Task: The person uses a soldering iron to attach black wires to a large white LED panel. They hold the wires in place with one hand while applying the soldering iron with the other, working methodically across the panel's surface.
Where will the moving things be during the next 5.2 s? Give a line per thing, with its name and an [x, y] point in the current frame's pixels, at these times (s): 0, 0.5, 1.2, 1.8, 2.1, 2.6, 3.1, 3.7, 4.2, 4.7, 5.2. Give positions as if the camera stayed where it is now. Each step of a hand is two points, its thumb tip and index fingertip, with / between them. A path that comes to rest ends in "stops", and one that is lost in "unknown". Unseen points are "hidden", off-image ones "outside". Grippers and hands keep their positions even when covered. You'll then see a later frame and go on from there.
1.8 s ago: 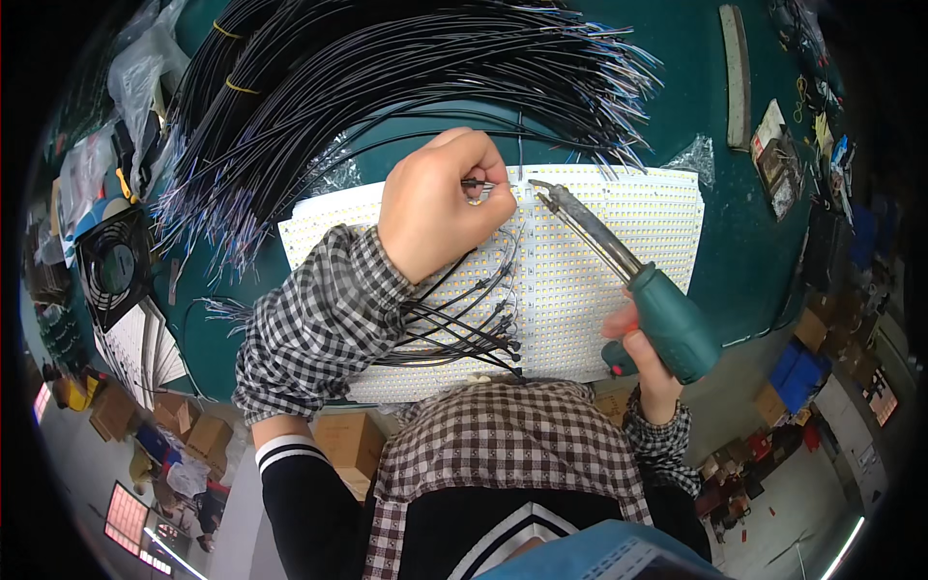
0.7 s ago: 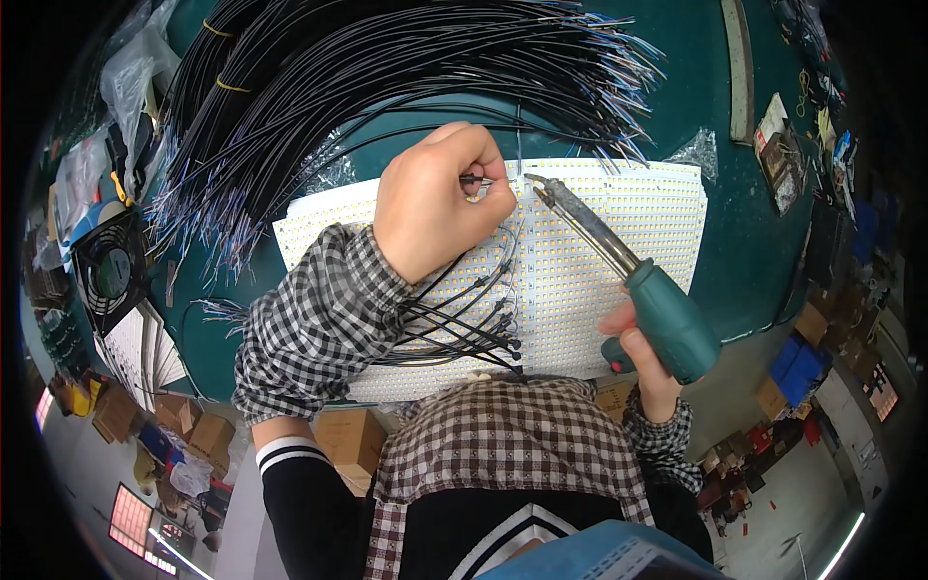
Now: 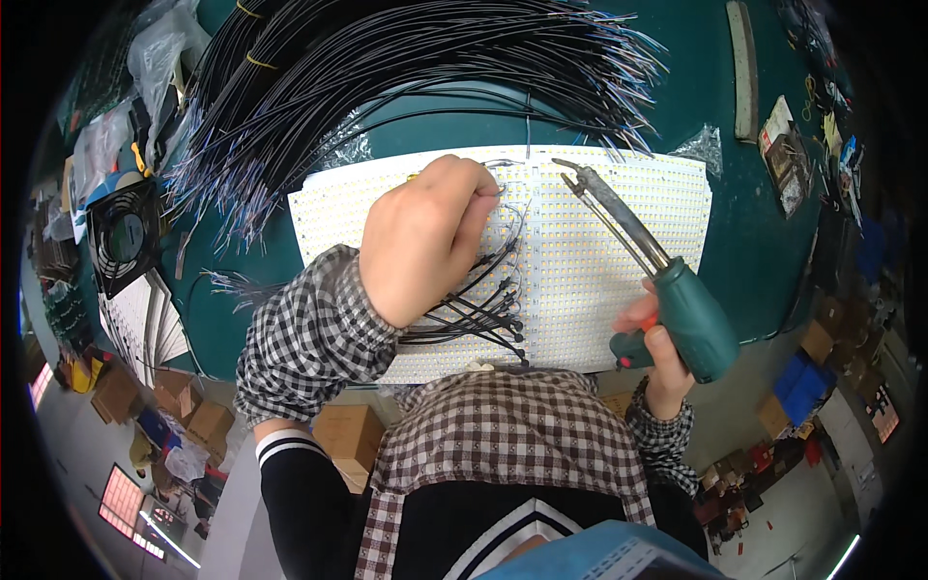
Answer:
green soldering gun: [677, 286] [681, 288] [680, 289] [663, 291] [657, 292] [647, 293] [642, 293] [658, 295] [681, 308] [682, 303] [683, 298]
black wire: hidden hidden hidden hidden hidden hidden hidden hidden [496, 256] [488, 225] [479, 193]
left hand: [487, 206]/[484, 187] [497, 192]/[492, 181] [496, 192]/[496, 178] [507, 189]/[504, 181] [510, 187]/[504, 182] [508, 190]/[503, 183] [504, 186]/[504, 181] [508, 195]/[505, 183] [493, 242]/[496, 222] [519, 236]/[504, 223] [486, 195]/[483, 181]
right hand: [647, 328]/[643, 276] [652, 331]/[647, 276] [654, 329]/[649, 276] [632, 333]/[633, 280] [627, 335]/[625, 286] [618, 334]/[624, 292] [603, 336]/[620, 302] [627, 337]/[631, 289] [652, 348]/[648, 296] [655, 343]/[651, 291] [658, 338]/[650, 288]

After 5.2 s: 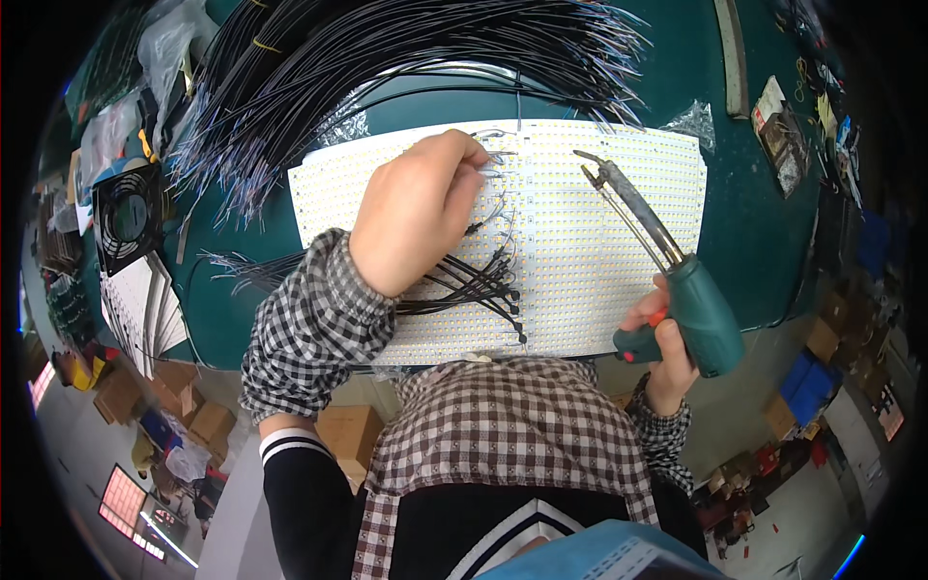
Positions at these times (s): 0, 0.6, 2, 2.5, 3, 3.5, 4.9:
green soldering gun: [687, 281] [685, 286] [644, 296] [641, 296] [649, 299] [667, 298] [654, 298]
black wire: [473, 178] [479, 177] hidden [493, 191] [493, 191] [454, 192] [454, 192]
left hand: [480, 179]/[477, 166] [504, 178]/[498, 171] unknown
right hand: [662, 324]/[652, 274] [659, 330]/[651, 278] [602, 340]/[618, 310] [599, 343]/[616, 308] [621, 338]/[626, 295] [633, 338]/[632, 294] [625, 341]/[625, 288]

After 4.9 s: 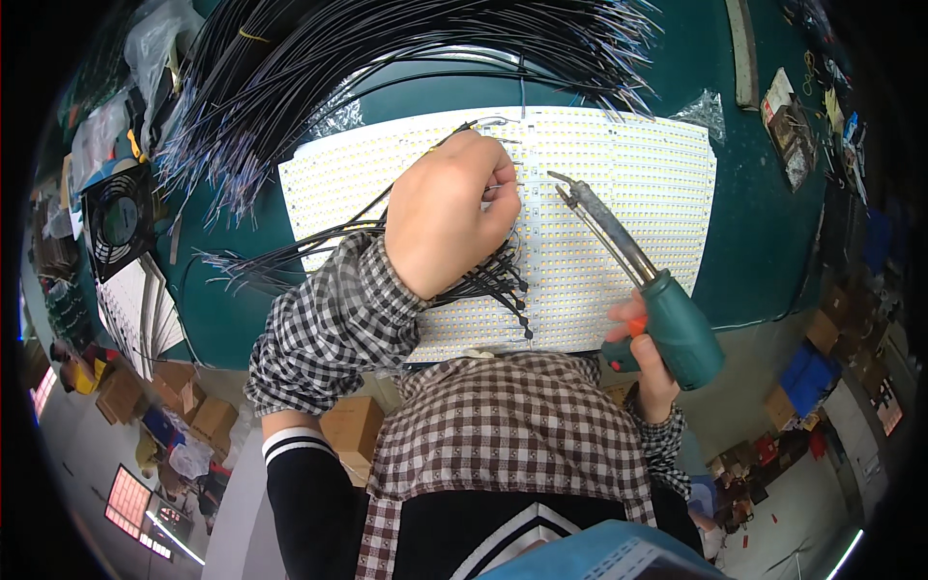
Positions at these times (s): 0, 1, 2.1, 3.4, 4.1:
green soldering gun: [663, 294] [637, 305] [663, 293] [658, 289] [638, 302]
black wire: [489, 190] [492, 201] [386, 182] stops
black wire: hidden hidden [499, 247] [475, 184] [485, 194]
left hand: [502, 185]/[499, 180] [503, 197]/[500, 192] [485, 252]/[475, 244] [497, 187]/[492, 182] [502, 196]/[496, 189]
right hand: [633, 338]/[633, 283] [594, 349]/[609, 324] [628, 334]/[631, 282] [627, 330]/[628, 279] [596, 341]/[611, 315]

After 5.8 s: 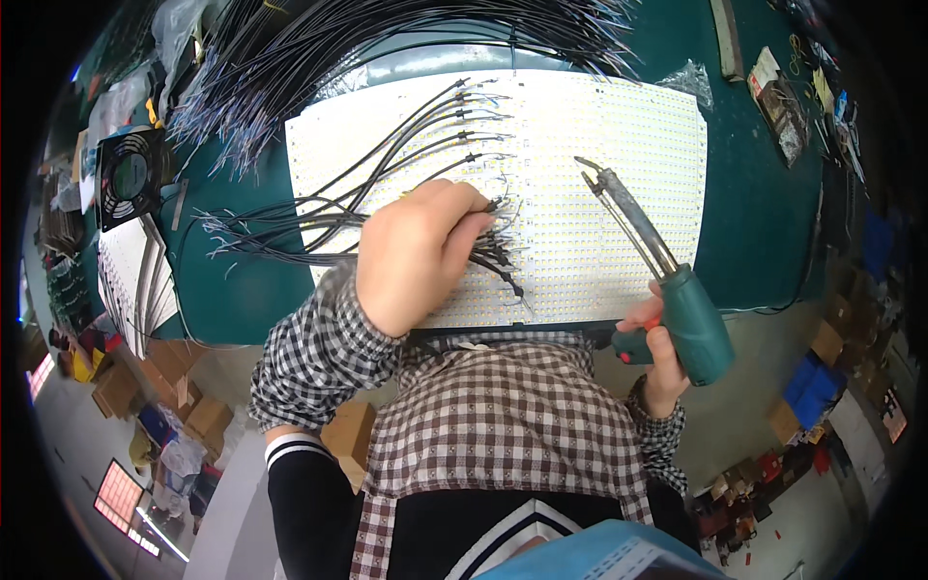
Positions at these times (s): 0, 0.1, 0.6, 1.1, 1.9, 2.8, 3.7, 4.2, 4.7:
green soldering gun: [682, 290] [690, 291] [686, 291] [683, 291] [656, 299] [643, 296] [650, 296] [670, 288] [679, 295]
black wire: [490, 207] [494, 209] [488, 200] [482, 174] [495, 180] [497, 179] [496, 180] [415, 189] [415, 189]
black wire: hidden hidden hidden hidden hidden hidden hidden [492, 229] [475, 194]
left hand: [490, 226]/[483, 216] [484, 218]/[475, 213] [486, 201]/[495, 182] [504, 174]/[498, 166] [509, 181]/[501, 174] [508, 179]/[500, 172] [507, 180]/[499, 172] [479, 242]/[470, 227] [467, 207]/[468, 196]
right hand: [650, 329]/[647, 281] [658, 332]/[655, 282] [657, 332]/[654, 280] [652, 332]/[648, 283] [610, 338]/[632, 296] [596, 338]/[608, 321] [599, 338]/[616, 306] [633, 330]/[632, 281] [649, 337]/[645, 286]

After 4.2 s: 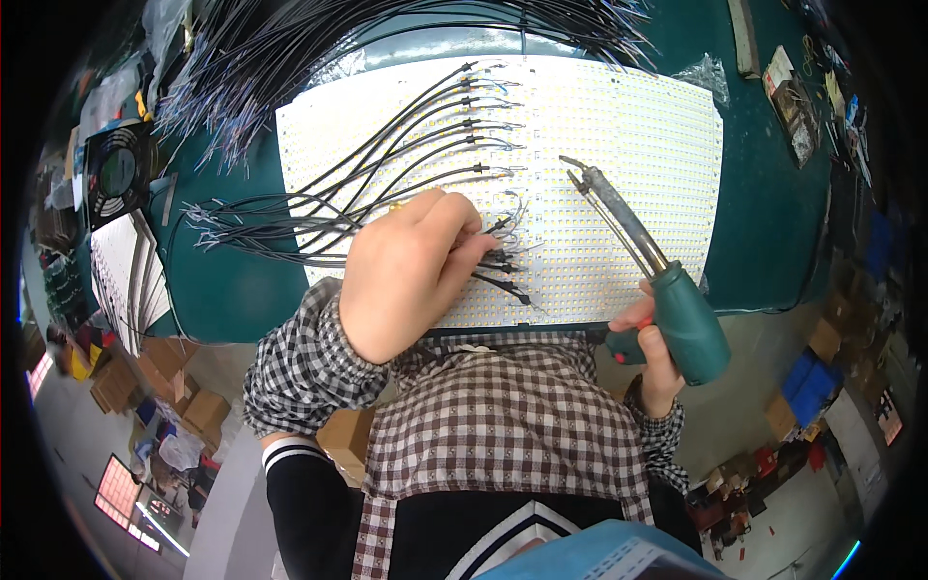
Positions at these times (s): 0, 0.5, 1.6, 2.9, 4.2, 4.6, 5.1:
green soldering gun: [674, 287] [684, 294] [685, 296] [655, 302] [668, 300] [671, 298] [667, 305]
black wire: [492, 228] [474, 191] [468, 185] [494, 192] [479, 192] stops
left hand: [479, 241]/[469, 226] [465, 206]/[466, 194] [499, 182]/[489, 171] [508, 192]/[507, 186] [503, 221]/[491, 215] [510, 213]/[501, 196] [509, 204]/[502, 200]
right hand: [637, 330]/[636, 279] [653, 338]/[648, 284] [655, 338]/[650, 284] [622, 343]/[627, 293] [632, 340]/[634, 289] stops

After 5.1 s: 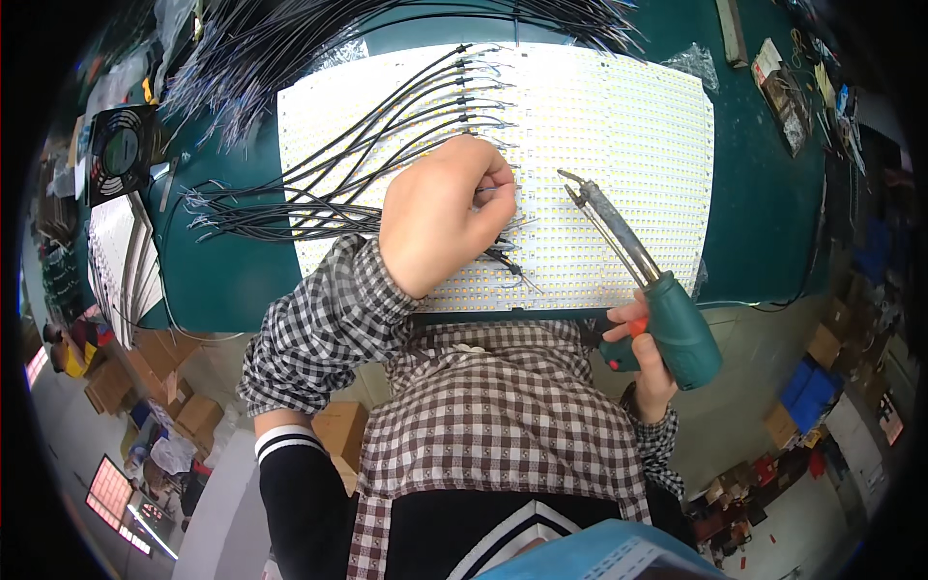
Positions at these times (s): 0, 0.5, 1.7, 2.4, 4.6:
green soldering gun: [666, 296] [640, 301] [654, 300] [663, 293] [632, 306]
black wire: hidden hidden hidden [479, 198] [500, 198]
right hand: [634, 336]/[631, 285] [594, 343]/[616, 301] [616, 335]/[624, 294] [631, 331]/[631, 282] [586, 344]/[611, 306]

